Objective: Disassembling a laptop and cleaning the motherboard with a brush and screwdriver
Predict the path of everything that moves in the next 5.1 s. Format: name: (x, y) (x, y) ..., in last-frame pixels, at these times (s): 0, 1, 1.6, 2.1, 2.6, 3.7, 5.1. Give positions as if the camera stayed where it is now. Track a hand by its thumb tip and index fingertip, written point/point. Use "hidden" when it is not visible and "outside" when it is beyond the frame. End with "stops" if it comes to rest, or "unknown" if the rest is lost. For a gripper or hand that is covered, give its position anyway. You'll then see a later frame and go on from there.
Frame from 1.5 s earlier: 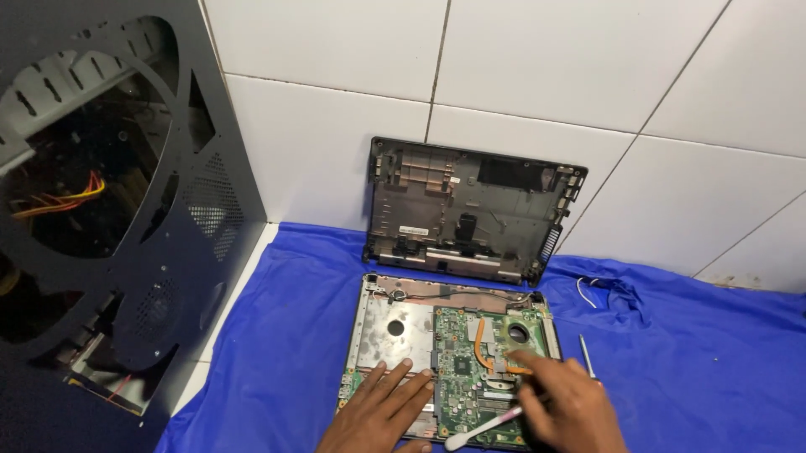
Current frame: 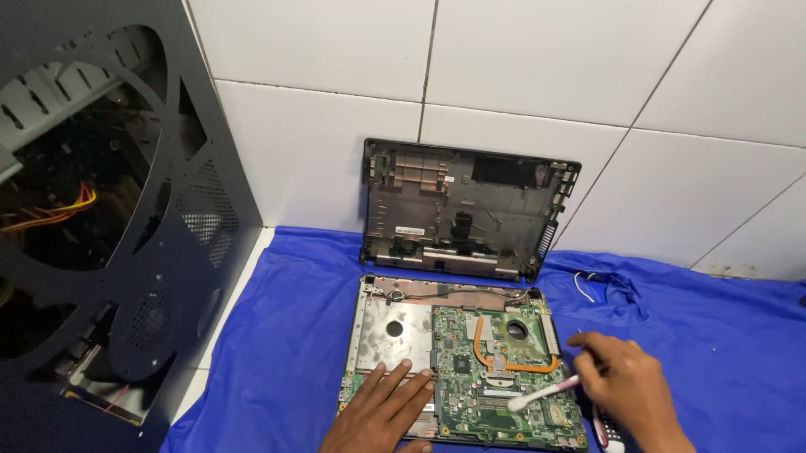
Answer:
pink and white toothbrush: (558, 388) (489, 376) (358, 398) (384, 422) (398, 419) stops
screwdriver with red, white and black handle: (601, 410) (601, 410) (601, 410) (597, 409) (613, 342) (611, 341) (572, 344)
left hand: (432, 445)/(435, 384) (435, 442)/(430, 387) (357, 386)/(369, 409) (387, 390)/(377, 403) (356, 366)/(341, 330) (367, 374)/(358, 343) (366, 374)/(358, 341)
right hand: (583, 360)/(568, 348) (527, 359)/(519, 331) (517, 386)/(510, 365) (584, 389)/(591, 371) (602, 349)/(612, 310) (578, 340)/(596, 325) (540, 352)/(589, 289)

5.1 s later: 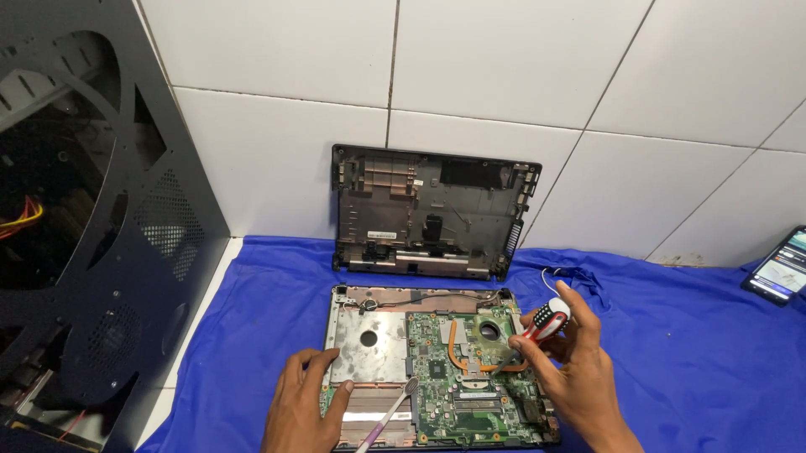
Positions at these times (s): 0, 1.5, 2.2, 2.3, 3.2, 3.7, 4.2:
screwdriver with red, white and black handle: (538, 331) (517, 334) stops
left hand: (347, 383)/(336, 350) (343, 383)/(334, 350) (343, 384)/(334, 350) (344, 384)/(334, 351) (476, 408)/(474, 382) stops
right hand: (516, 347)/(559, 283) (529, 320)/(518, 289) (526, 301)/(519, 282) (531, 306)/(519, 277) (523, 308)/(521, 291) (541, 313)/(518, 287) (524, 308)/(514, 291)

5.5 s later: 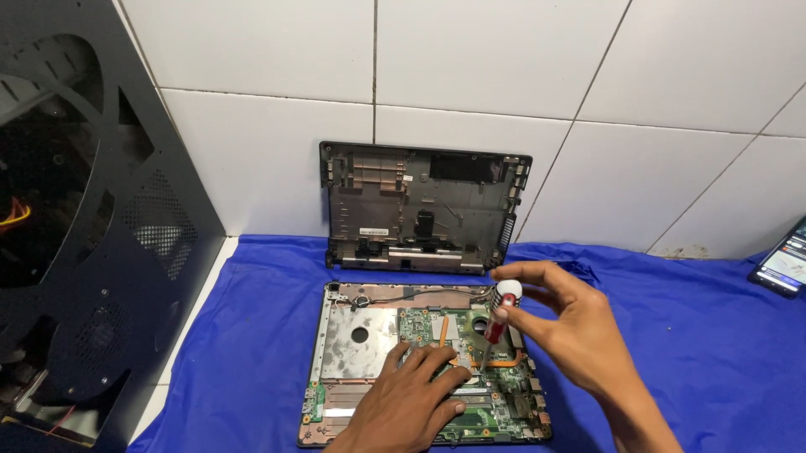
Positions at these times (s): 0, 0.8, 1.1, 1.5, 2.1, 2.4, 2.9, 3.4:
screwdriver with red, white and black handle: (496, 325) (498, 330) (495, 323) (477, 323) (474, 325) (470, 327) (468, 335) (468, 327)
left hand: (461, 405)/(467, 376) (461, 401)/(467, 375) (438, 378)/(451, 363) (427, 377)/(443, 373) stops
right hand: (497, 311)/(494, 275) (496, 308)/(485, 279) (494, 315)/(488, 275) (480, 312)/(478, 273) (476, 314)/(473, 275) (471, 318)/(467, 283) (471, 321)/(461, 291) (473, 309)/(463, 274)

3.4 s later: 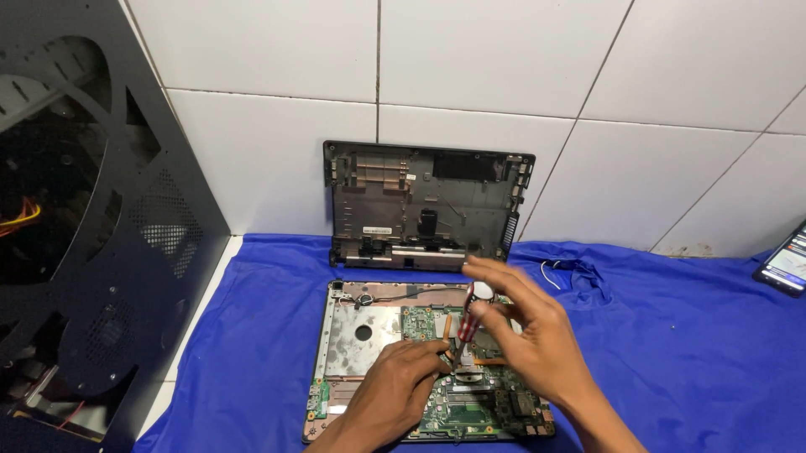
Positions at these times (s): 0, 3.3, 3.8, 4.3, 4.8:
screwdriver with red, white and black handle: (470, 323) hidden (497, 285) (474, 319) (469, 330)
right hand: (475, 306)/(465, 272) outside/(585, 401) (483, 308)/(517, 222) (465, 335)/(478, 269) (472, 327)/(468, 290)

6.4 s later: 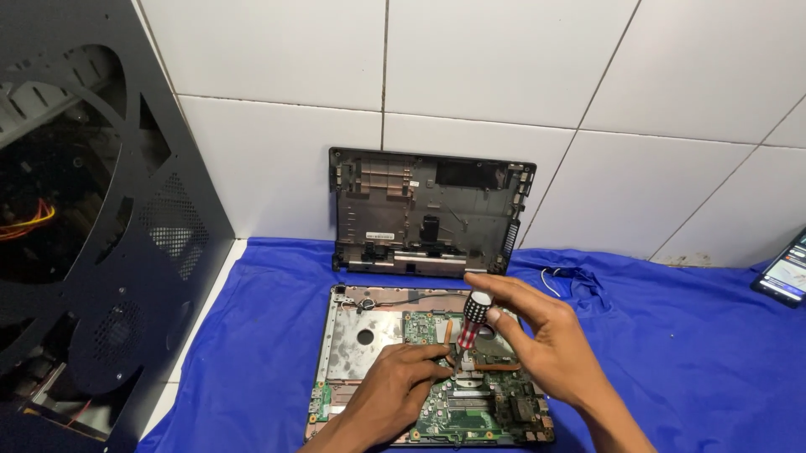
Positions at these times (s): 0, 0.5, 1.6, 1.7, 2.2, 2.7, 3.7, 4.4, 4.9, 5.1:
screwdriver with red, white and black handle: (470, 331) (476, 328) (467, 331) (468, 330) (470, 333) (469, 330) (486, 303) stops
left hand: (428, 380)/(452, 372) (429, 379)/(454, 372) (428, 380)/(452, 372) (428, 379)/(453, 371) (428, 380)/(452, 371) (429, 379)/(454, 371) (431, 381)/(457, 356) stops
right hand: (486, 315)/(468, 280) (484, 308)/(480, 281) (473, 316)/(466, 279) (474, 313)/(465, 277) (477, 312)/(468, 285) (478, 312)/(463, 276) (485, 298)/(496, 254) (483, 300)/(486, 259) (487, 297)/(484, 260) (494, 295)/(484, 254)

